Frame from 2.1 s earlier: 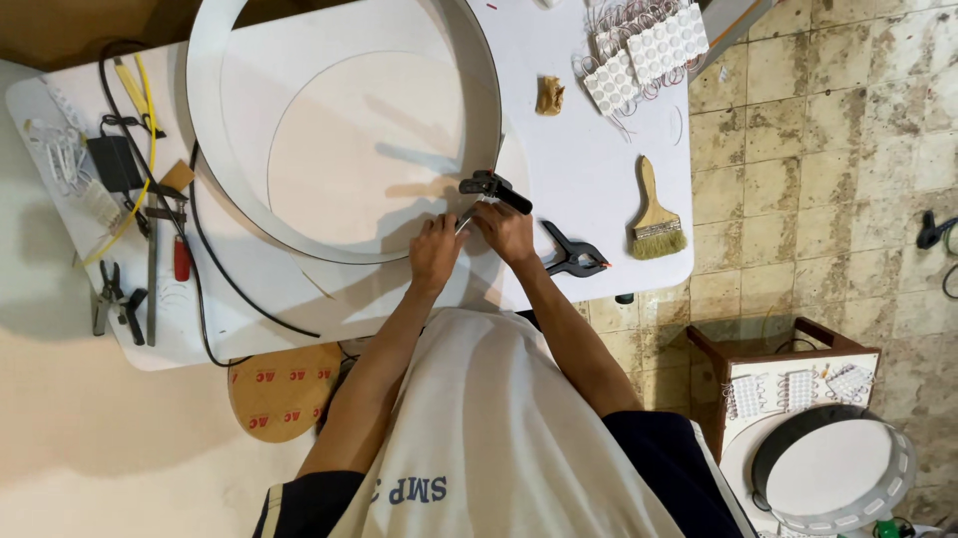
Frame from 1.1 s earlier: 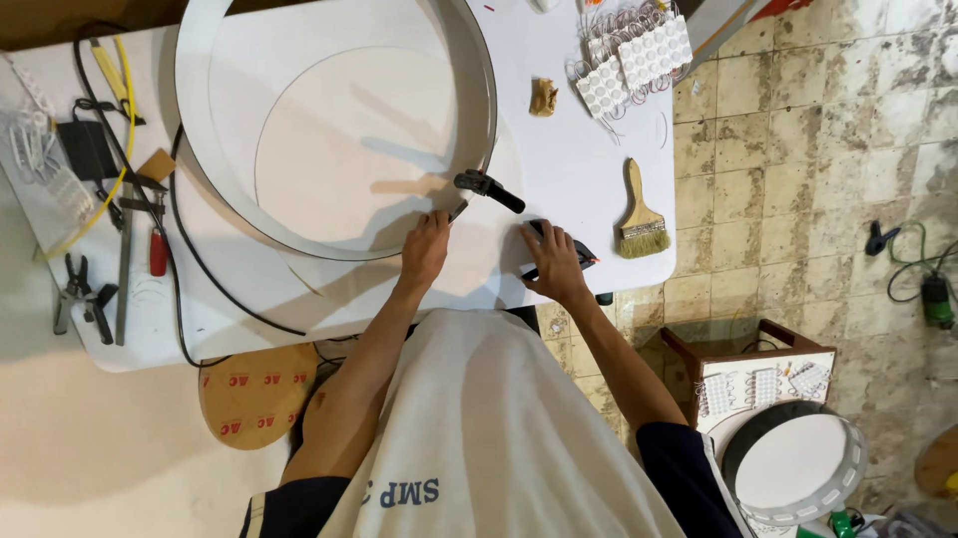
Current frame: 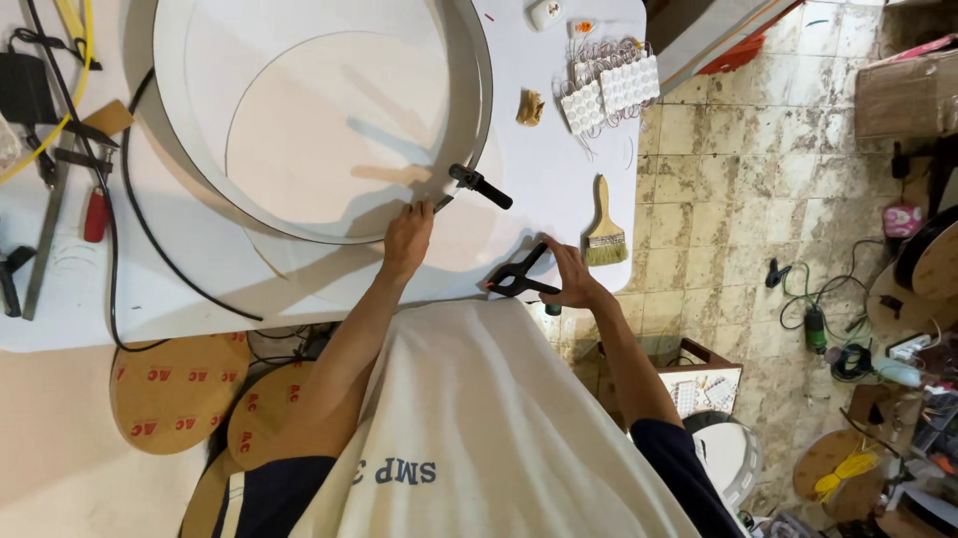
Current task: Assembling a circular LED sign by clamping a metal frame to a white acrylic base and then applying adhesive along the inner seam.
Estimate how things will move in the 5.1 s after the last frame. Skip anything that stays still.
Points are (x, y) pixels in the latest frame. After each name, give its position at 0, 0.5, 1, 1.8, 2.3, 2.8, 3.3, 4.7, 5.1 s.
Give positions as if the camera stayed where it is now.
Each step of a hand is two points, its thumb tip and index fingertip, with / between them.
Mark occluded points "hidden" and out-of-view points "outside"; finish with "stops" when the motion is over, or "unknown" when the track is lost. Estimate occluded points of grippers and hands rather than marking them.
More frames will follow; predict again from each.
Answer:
black spring clamp: (518, 275) (526, 266) (516, 259) (490, 231) (469, 205) (459, 202) (457, 200) stops
right hand: (537, 296)/(541, 234) (559, 286)/(532, 230) (555, 283)/(537, 231) (526, 254)/(523, 223) (506, 223)/(493, 192) (496, 223)/(474, 184) (497, 219)/(470, 179) (499, 226)/(449, 183) (488, 225)/(458, 202)

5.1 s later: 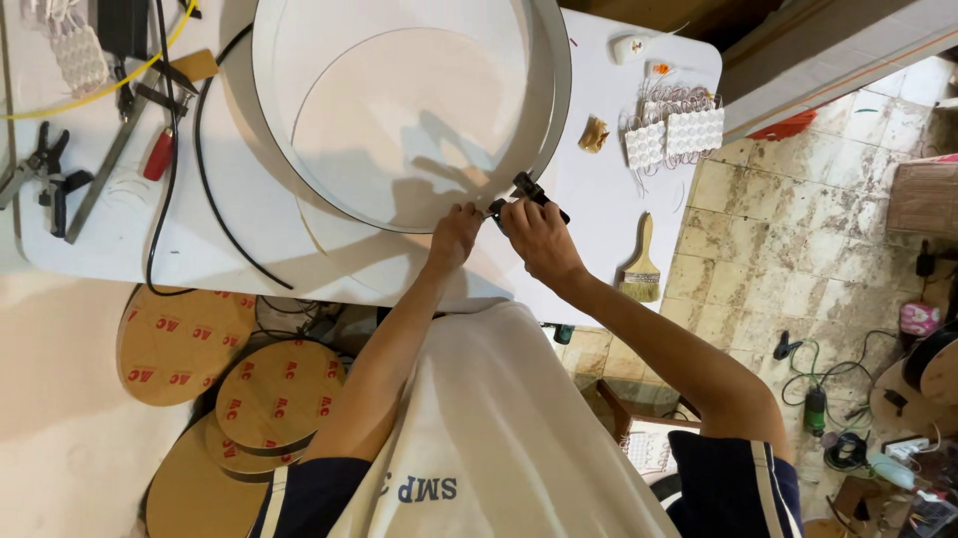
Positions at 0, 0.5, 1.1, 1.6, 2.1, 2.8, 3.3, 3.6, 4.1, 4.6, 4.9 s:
circular metal frame: (410, 75) (410, 75) (421, 74) (420, 79) (417, 80) (432, 86) (423, 85) (425, 86) (423, 82) (426, 77) (432, 73)
black spring clamp: (537, 194) (537, 194) (537, 194) (537, 194) (537, 194) (537, 194) (537, 194) (530, 216) (538, 206) stops
left hand: (465, 233)/(475, 225) (482, 227)/(476, 219) (485, 239)/(474, 222) (479, 225)/(468, 228) (468, 229)/(469, 226) (463, 233)/(473, 224) (471, 228)/(472, 222) (469, 228)/(474, 220) (469, 227)/(472, 217) (475, 236)/(470, 211) (476, 242)/(463, 212)
right hand: (536, 244)/(514, 217) (531, 247)/(500, 212) (529, 276)/(545, 239) (595, 189)/(585, 165) (534, 174)/(545, 171) (526, 186)/(536, 188) (556, 192)/(532, 161) (539, 249)/(498, 183) (554, 238)/(523, 182) (560, 256)/(544, 172) (589, 269)/(609, 223)

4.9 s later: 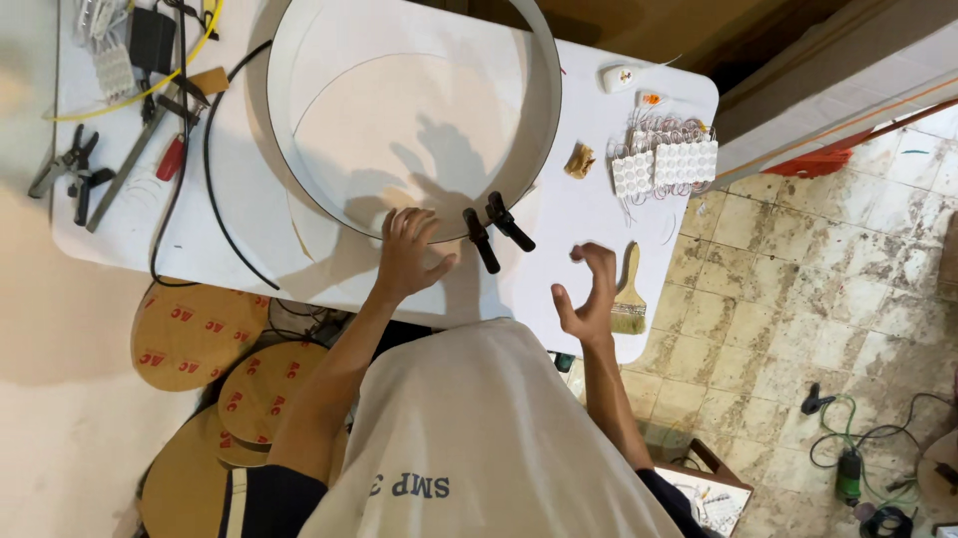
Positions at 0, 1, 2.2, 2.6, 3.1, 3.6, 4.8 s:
circular metal frame: (413, 93) (404, 101) (431, 178) (413, 191) (405, 201) (412, 168) (400, 181)
left hand: (450, 256)/(439, 226) (272, 115)/(269, 89) (284, 135)/(304, 141) (288, 141)/(291, 160) (297, 201)/(279, 217) (316, 227)/(302, 245) (332, 270)/(319, 253)
right hand: (541, 289)/(564, 245) (422, 247)/(447, 251) (405, 311)/(451, 318) (420, 326)/(466, 326) (449, 334)/(474, 319) (517, 264)/(532, 247) (450, 264)/(461, 246)

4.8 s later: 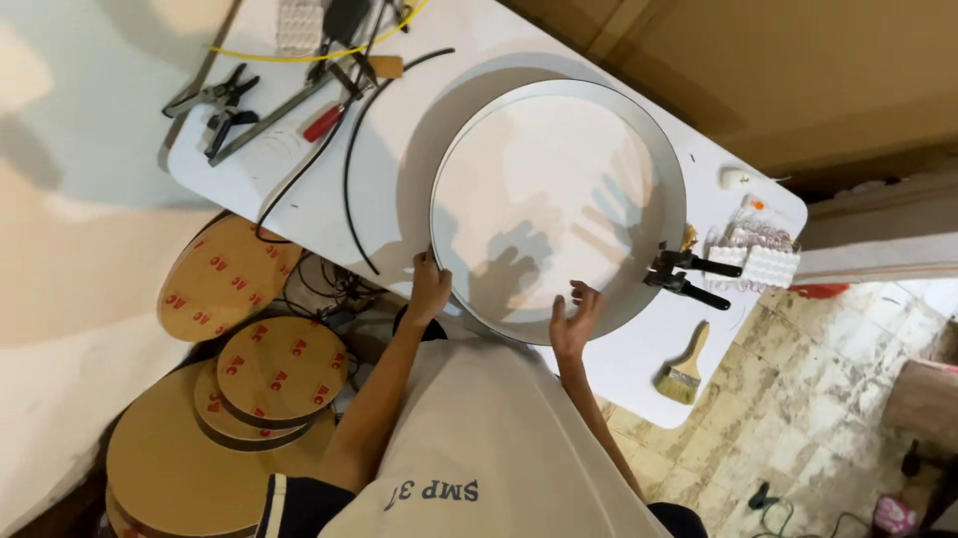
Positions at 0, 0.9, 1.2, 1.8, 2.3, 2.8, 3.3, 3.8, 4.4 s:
circular metal frame: (557, 211) (555, 205) (551, 211) (527, 216) (571, 195) (566, 196) (565, 201) (556, 188) (550, 183)
small glue bottle with orange label: (756, 205) (756, 205) (756, 205) (796, 203) (918, 283) (549, 252) (474, 199) (454, 145) hidden
left hand: (446, 269)/(431, 248) (468, 258)/(459, 252) (480, 266)/(465, 259) (462, 265)/(441, 265) (469, 238)/(458, 229) (448, 254)/(434, 217) (467, 256)/(449, 209) stops
right hand: (566, 295)/(580, 282) (805, 256)/(805, 249) (796, 217)/(790, 192) (797, 209)/(806, 194) (932, 294)/(922, 276) (564, 242)/(545, 248) (454, 205)/(472, 221) (453, 145)/(446, 136) (448, 162)/(444, 165)

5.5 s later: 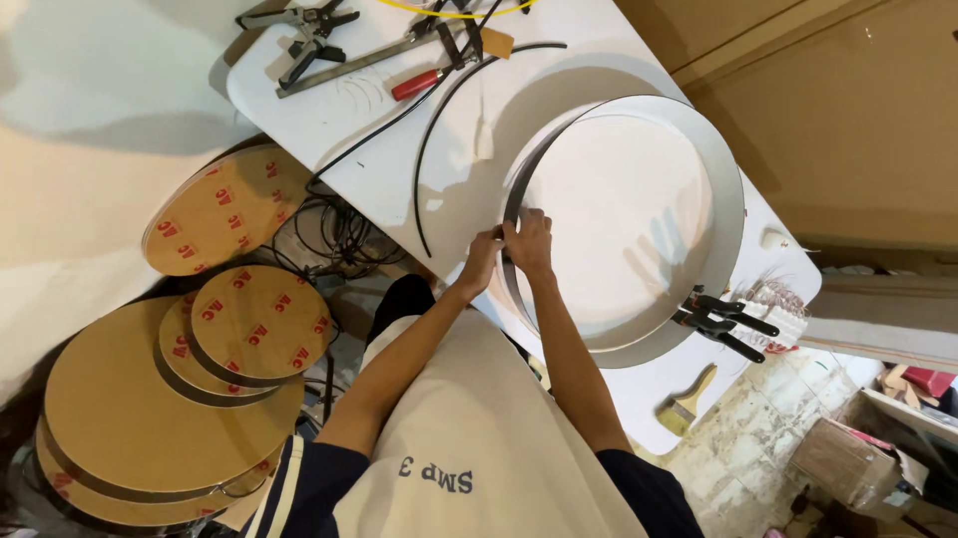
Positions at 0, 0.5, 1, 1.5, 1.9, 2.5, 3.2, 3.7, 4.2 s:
circular metal frame: (623, 230) (637, 233) (650, 222) (659, 219) (656, 223) (627, 229) (629, 228) (630, 221) (630, 220)
left hand: (506, 243)/(513, 235) (508, 240)/(492, 225) (500, 249)/(492, 213) (485, 224)/(483, 214) (516, 226)/(507, 209) (500, 203)/(509, 199) (532, 253)/(505, 192) (544, 248)/(515, 191) (537, 245)/(511, 187)
right hand: (501, 227)/(522, 199) (528, 220)/(524, 218) (550, 208)/(541, 204) (549, 201)/(540, 200) (544, 210)/(535, 208) (522, 211)/(518, 203) (513, 215)/(513, 203) (530, 212)/(522, 193) (540, 210)/(521, 190)

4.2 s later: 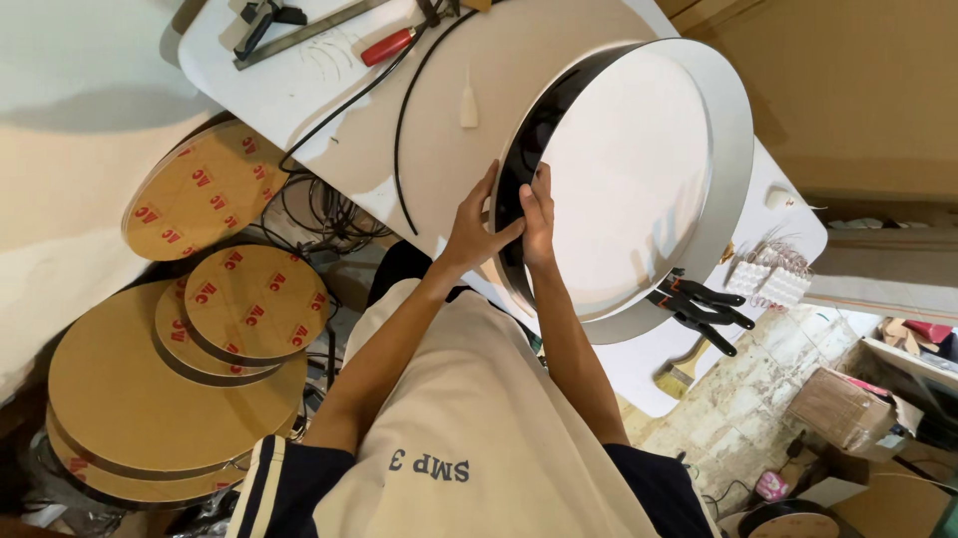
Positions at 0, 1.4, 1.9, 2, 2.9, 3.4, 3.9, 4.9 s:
right hand: (525, 185)/(505, 163) (499, 239)/(504, 197) (505, 235)/(506, 176) (507, 234)/(507, 175) (509, 229)/(513, 173) (508, 232)/(512, 175) (527, 221)/(524, 176) (504, 265)/(501, 217)

